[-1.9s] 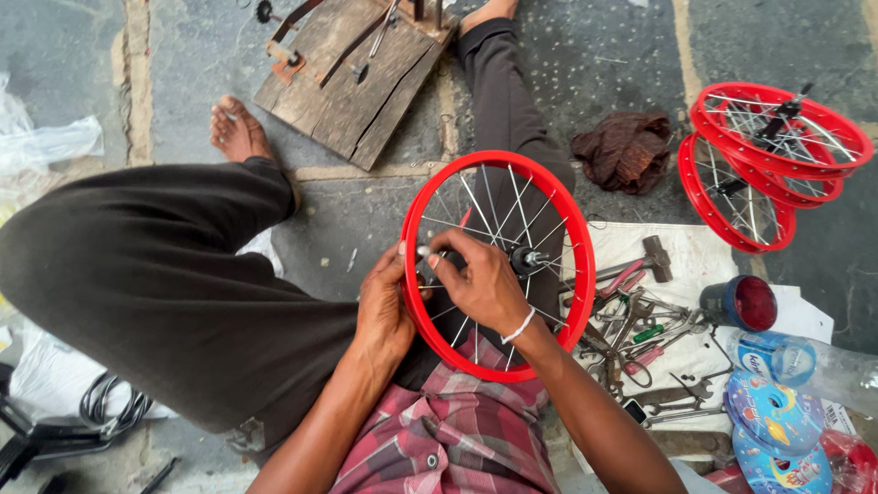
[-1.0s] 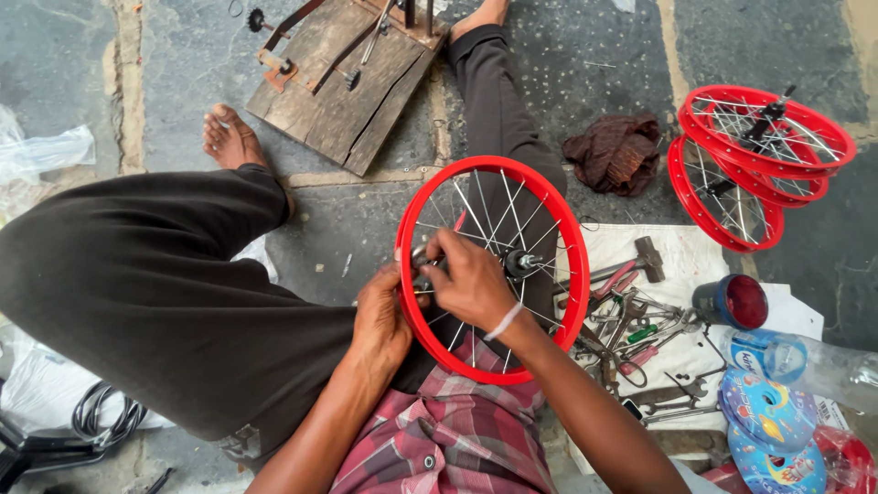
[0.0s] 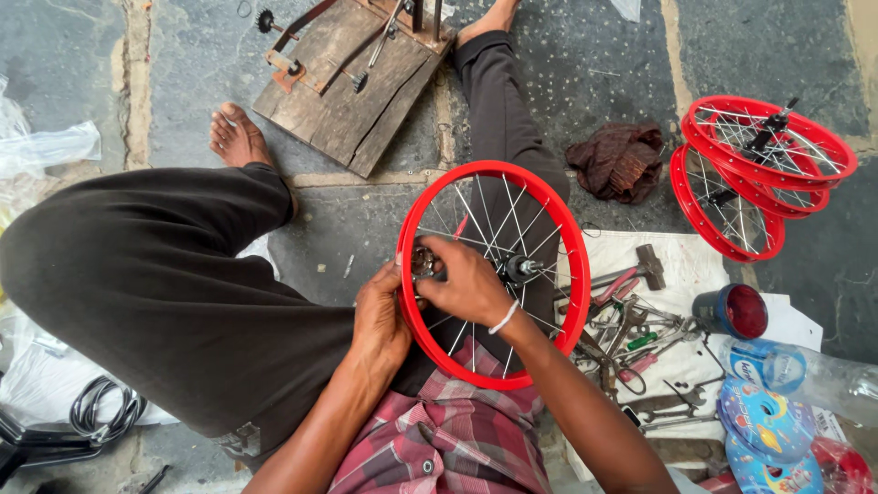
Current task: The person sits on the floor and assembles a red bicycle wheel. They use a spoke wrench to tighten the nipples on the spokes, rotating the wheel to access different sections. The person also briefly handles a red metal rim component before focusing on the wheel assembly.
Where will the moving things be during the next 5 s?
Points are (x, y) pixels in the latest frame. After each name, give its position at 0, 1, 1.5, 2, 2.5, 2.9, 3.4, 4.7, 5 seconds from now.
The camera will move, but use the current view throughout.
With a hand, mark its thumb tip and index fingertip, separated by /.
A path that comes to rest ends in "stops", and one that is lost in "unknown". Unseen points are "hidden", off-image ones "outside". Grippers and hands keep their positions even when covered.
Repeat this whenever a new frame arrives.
left hand: (400, 264)/(410, 258) (398, 258)/(409, 268) (403, 263)/(410, 267) (394, 251)/(411, 257) (390, 262)/(398, 278) (391, 267)/(402, 272) (395, 266)/(408, 265) stops
right hand: (422, 279)/(420, 248) (428, 274)/(426, 250) (428, 272)/(433, 257) (420, 277)/(416, 246) (425, 289)/(429, 269) (422, 278)/(423, 258) (421, 279)/(427, 249) (415, 282)/(421, 252) (425, 270)/(425, 258)

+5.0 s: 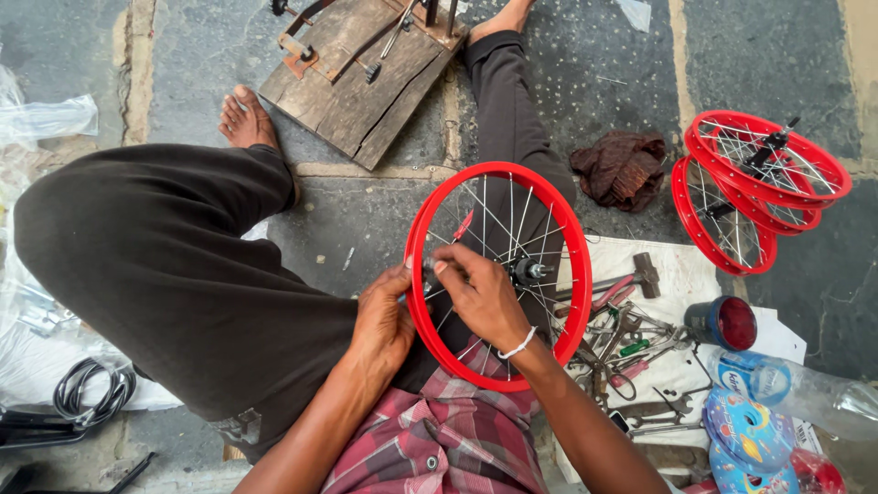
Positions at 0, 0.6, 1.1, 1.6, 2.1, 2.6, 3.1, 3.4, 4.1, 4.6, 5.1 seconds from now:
small round metal spoke wrench: (432, 268) (433, 269) (432, 298) (463, 297) (429, 280) (432, 272) (437, 274) (434, 274) (436, 272) (441, 259) (432, 258)
left hand: (407, 266)/(418, 264) (401, 250)/(413, 254) (406, 260)/(414, 270) (405, 276)/(414, 286) (405, 272)/(416, 279) (411, 269)/(426, 273) (413, 270)/(423, 268) (412, 273)/(421, 269) (412, 269)/(421, 265) (407, 254)/(415, 249) (407, 256)/(418, 256)
right hand: (436, 269)/(436, 257) (427, 278)/(430, 257) (434, 308)/(436, 294) (459, 316)/(465, 297) (435, 295)/(439, 268) (435, 272)/(430, 258) (440, 288)/(444, 268) (440, 285)/(439, 268) (431, 283)/(440, 257) (439, 268)/(448, 254) (435, 264)/(439, 250)

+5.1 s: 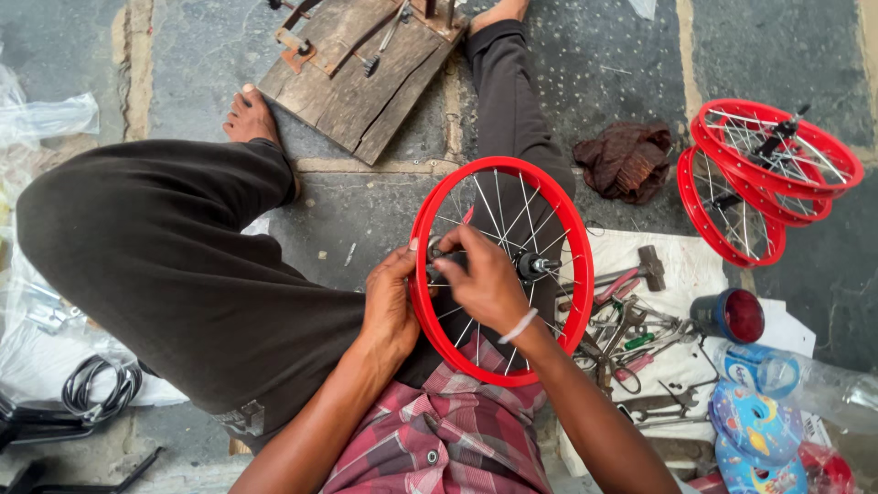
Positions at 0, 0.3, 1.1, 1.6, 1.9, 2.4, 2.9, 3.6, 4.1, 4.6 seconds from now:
small round metal spoke wrench: (436, 250) (435, 249) (436, 251) (436, 253) (433, 254) (440, 249) (460, 249) (431, 255) (433, 251) (437, 249)
left hand: (412, 248)/(422, 248) (411, 250)/(418, 239) (409, 254)/(416, 247) (413, 257)/(420, 248) (405, 256)/(414, 246) (415, 250)/(425, 246) (400, 230)/(414, 246) (405, 244)/(417, 256) stops
right hand: (439, 256)/(443, 242) (438, 271)/(440, 240) (441, 267)/(443, 250) (438, 263)/(445, 245) (437, 271)/(434, 245) (438, 254)/(446, 236) (452, 262)/(466, 246) (432, 261)/(441, 238) (431, 263)/(438, 235) (437, 262)/(445, 242)

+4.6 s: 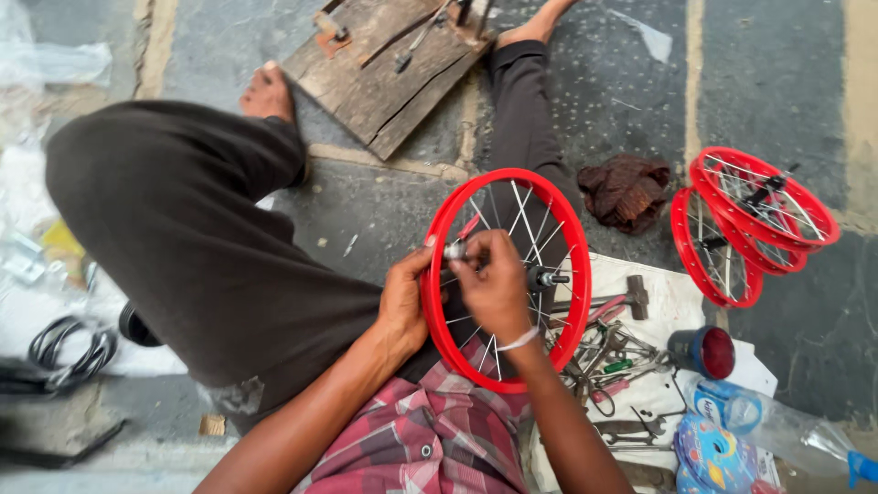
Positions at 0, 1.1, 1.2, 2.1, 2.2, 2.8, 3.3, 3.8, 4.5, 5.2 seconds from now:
small round metal spoke wrench: (456, 251) (454, 254) (455, 249) (448, 256) (453, 253) (451, 259) (450, 258) (453, 260) (454, 263) (457, 281)
right hand: (454, 264)/(465, 245) (454, 266)/(460, 235) (448, 274)/(454, 237) (455, 258)/(453, 241) (453, 255)/(455, 237) (457, 267)/(463, 257) (456, 266)/(456, 253) (454, 267)/(461, 259) (451, 268)/(459, 244) (456, 289)/(462, 282)

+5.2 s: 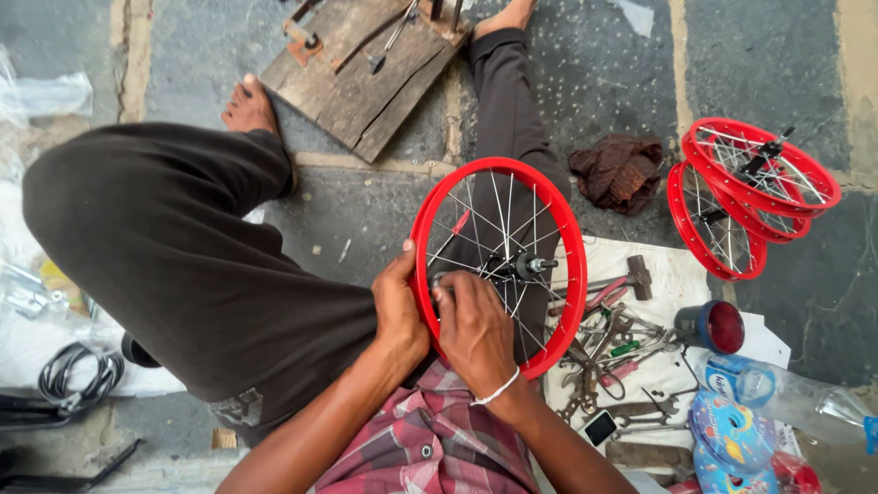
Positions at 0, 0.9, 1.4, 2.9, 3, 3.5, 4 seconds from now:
small round metal spoke wrench: (440, 281) (446, 259) (441, 261) (438, 249) (436, 255) stops
left hand: (409, 244)/(419, 264) (423, 252)/(434, 255) (417, 248)/(432, 256) (404, 249)/(414, 248) (403, 251)/(412, 251) (412, 257)/(421, 258) (414, 256)/(425, 250)
right hand: (440, 289)/(446, 282) (444, 279)/(459, 259) (439, 268)/(442, 256) (436, 259)/(444, 242) (433, 260)/(436, 244) (438, 262)/(441, 245) (440, 263)/(450, 246)

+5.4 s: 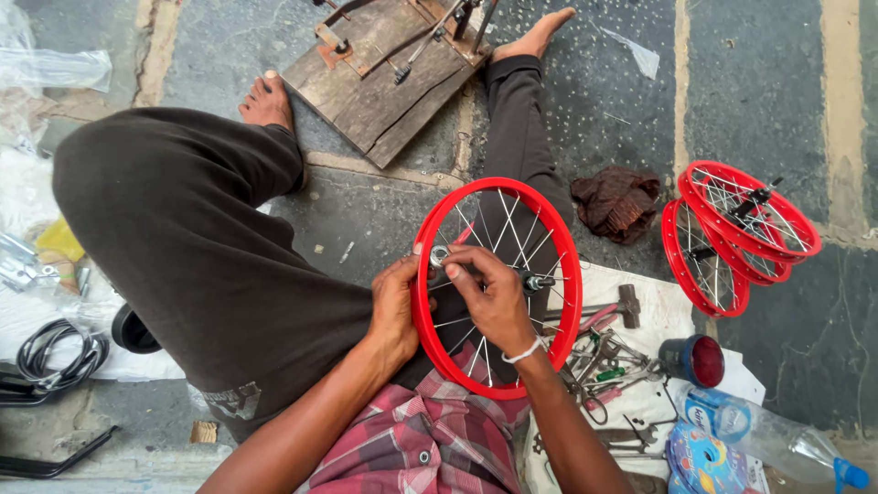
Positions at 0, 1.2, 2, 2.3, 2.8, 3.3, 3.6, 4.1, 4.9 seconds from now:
small round metal spoke wrench: (439, 257) (444, 256) (444, 285) (440, 262) (434, 269) (449, 268) (443, 274) stops
left hand: (414, 253)/(427, 260) (421, 250)/(435, 256) (416, 247)/(425, 242) (418, 248)/(424, 243) (409, 265)/(418, 268) (423, 271)/(435, 263) stops
right hand: (450, 266)/(447, 254) (447, 268)/(452, 254) (444, 287)/(449, 276) (445, 269)/(455, 250) (437, 276)/(436, 256) (438, 287)/(441, 257) (445, 281)/(453, 268) stops

